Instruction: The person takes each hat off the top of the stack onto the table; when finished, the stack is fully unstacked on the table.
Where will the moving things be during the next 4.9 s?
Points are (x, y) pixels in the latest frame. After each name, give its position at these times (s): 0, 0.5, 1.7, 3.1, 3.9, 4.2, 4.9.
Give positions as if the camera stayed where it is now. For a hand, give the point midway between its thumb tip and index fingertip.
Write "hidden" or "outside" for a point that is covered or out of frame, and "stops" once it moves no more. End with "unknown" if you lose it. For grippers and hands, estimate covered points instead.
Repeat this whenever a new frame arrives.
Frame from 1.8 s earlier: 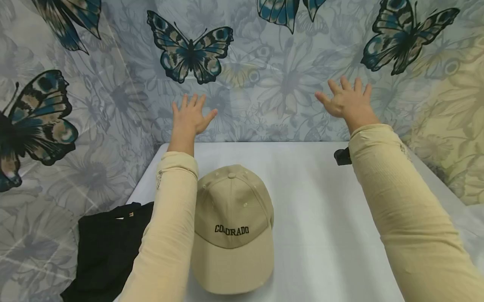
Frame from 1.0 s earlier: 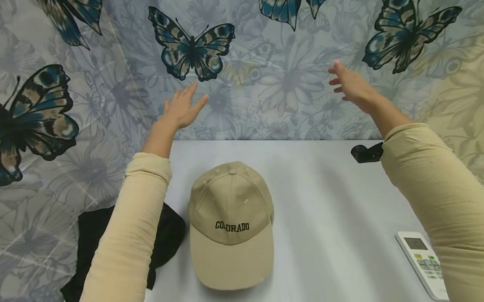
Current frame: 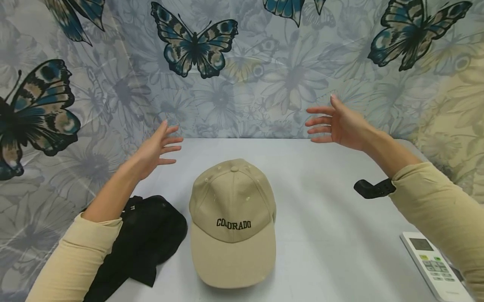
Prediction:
khaki Colorado cap: (233, 221) (233, 221) (233, 221) (232, 219) (231, 218) (229, 214) (233, 200)
left hand: (179, 123) (182, 157) (191, 206) (192, 214) (189, 211) (186, 207) (187, 193)
right hand: (325, 103) (307, 127) (275, 167) (267, 189) (264, 187) (263, 183) (270, 167)

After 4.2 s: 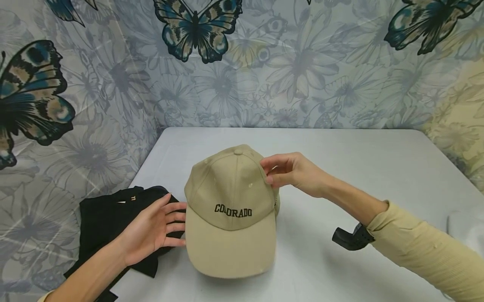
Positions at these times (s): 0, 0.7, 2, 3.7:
khaki Colorado cap: (231, 208) (236, 194) (301, 182) (356, 221)
left hand: (187, 201) (187, 187) (252, 176) (312, 215)
right hand: (268, 177) (276, 161) (341, 144) (392, 172)

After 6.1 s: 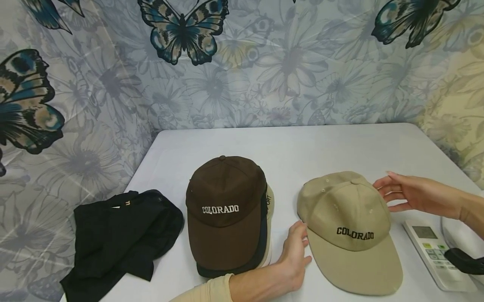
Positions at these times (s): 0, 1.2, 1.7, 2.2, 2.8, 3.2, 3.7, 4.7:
left hand: (311, 225) (280, 201) (218, 191) (190, 194) (182, 201) (184, 208) (189, 213) (189, 214)
right hand: (390, 183) (362, 148) (330, 149) (304, 150) (278, 161) (270, 170) (266, 173) (263, 162)

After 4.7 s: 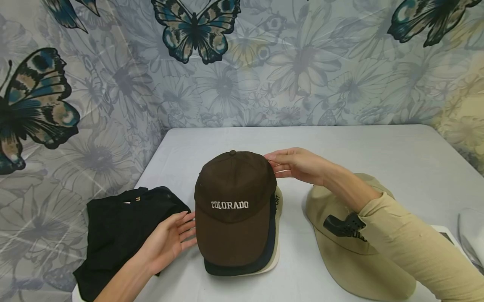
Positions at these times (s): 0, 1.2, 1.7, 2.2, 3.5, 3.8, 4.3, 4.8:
brown Colorado cap: (234, 207) (235, 203) (236, 197) (235, 189) (236, 165) (233, 160) (227, 153) (217, 148)
left hand: (197, 211) (198, 209) (196, 206) (195, 197) (193, 174) (193, 168) (188, 165) (178, 158)
right hand: (273, 161) (270, 151) (270, 144) (269, 135) (275, 122) (273, 116) (266, 111) (256, 105)

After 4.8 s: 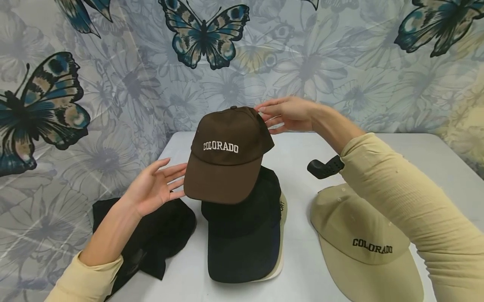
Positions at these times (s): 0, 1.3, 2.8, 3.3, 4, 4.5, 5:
brown Colorado cap: (225, 153) (209, 133) (196, 143) (195, 147) (193, 148) (197, 148) (197, 148)
left hand: (185, 161) (178, 138) (170, 147) (168, 151) (164, 152) (160, 155) (164, 136)
right hand: (264, 111) (240, 98) (225, 112) (224, 112) (221, 112) (228, 112) (233, 109)

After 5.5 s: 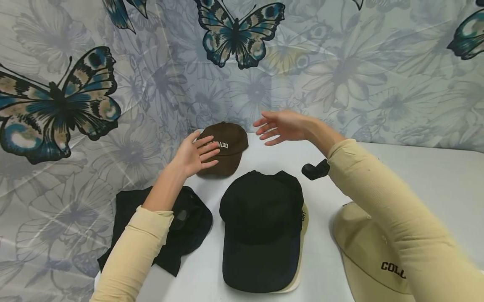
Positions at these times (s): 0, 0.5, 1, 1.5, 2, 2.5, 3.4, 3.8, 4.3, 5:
left hand: (212, 134) (222, 162) (222, 190) (224, 213) (227, 221) stops
right hand: (264, 120) (270, 142) (277, 162) (285, 176) (288, 182) (289, 186) (295, 191) (296, 191) (297, 192) (300, 184)

